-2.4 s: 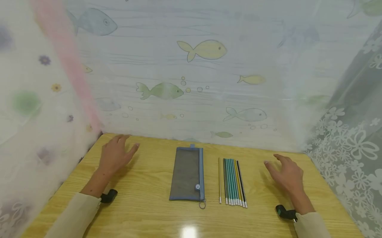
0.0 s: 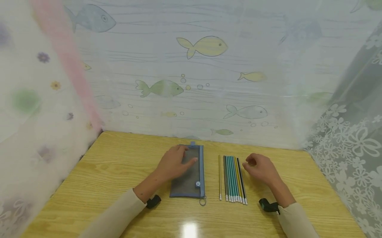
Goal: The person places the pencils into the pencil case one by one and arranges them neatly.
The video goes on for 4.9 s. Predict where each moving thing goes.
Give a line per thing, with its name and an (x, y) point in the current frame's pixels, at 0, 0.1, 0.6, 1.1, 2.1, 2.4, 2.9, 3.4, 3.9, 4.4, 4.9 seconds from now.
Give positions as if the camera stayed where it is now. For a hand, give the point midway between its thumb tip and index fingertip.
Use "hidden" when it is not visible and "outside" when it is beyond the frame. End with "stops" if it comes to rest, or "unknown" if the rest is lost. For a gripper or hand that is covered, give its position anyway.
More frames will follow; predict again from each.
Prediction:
left hand: (190, 154) (193, 154) (200, 154) (200, 159) (198, 163) (197, 165) stops
right hand: (243, 163) (242, 163) (240, 161) (238, 164) (241, 166) (241, 167) (241, 166) (242, 166) (242, 168) (239, 166) (233, 159)

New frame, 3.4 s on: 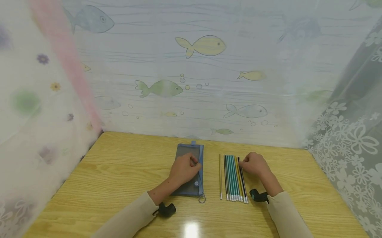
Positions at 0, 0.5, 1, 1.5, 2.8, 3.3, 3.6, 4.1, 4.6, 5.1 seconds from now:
black pencil: (243, 180) (247, 183) (244, 180) (236, 175) (210, 163) (203, 169) (202, 168) (201, 169) hidden hidden
right hand: (242, 165) (242, 167) (239, 165) (233, 158) (214, 150) (209, 155) (208, 155) (204, 157) (207, 157) (213, 153)

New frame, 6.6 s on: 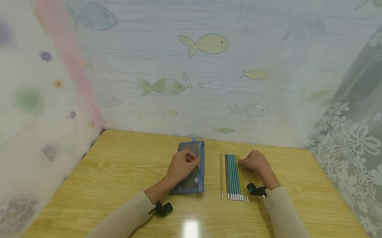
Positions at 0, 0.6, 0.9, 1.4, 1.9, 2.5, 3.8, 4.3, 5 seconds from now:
yellow pencil: (243, 179) (247, 180) (246, 179) (239, 175) (223, 168) (216, 164) (201, 165) hidden hidden
right hand: (241, 167) (242, 165) (242, 165) (236, 159) (222, 154) (216, 150) (205, 153) (206, 150) (225, 154)

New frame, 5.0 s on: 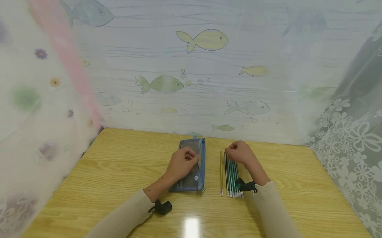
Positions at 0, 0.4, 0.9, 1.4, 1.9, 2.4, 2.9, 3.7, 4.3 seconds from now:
yellow pencil: (239, 176) (239, 176) (239, 176) (240, 175) (241, 176) (241, 173) (228, 167) (212, 159) (200, 160)
right hand: (225, 152) (236, 157) (237, 164) (238, 163) (238, 162) (238, 158) (228, 154) (214, 147) (204, 149)

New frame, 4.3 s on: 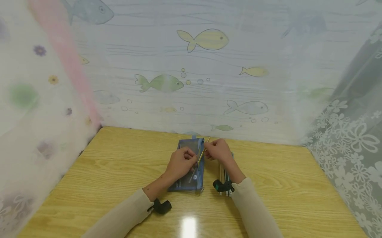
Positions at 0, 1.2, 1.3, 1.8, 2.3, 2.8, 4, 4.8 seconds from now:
right hand: (203, 148) (196, 153) (196, 154) (195, 154) (209, 150) (233, 159) (237, 169) (231, 158)

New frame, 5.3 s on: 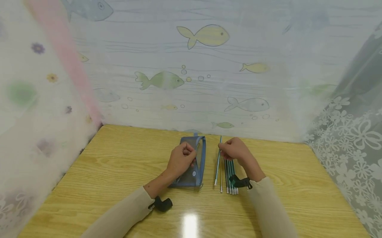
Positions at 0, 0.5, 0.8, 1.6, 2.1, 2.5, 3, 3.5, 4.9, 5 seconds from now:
teal striped pencil: (218, 161) (204, 154) (200, 156) (194, 160) hidden hidden hidden hidden hidden hidden
right hand: (219, 150) (208, 143) (203, 147) (197, 153) (203, 147) (211, 148) (225, 152) (235, 160) (237, 166) (236, 166)

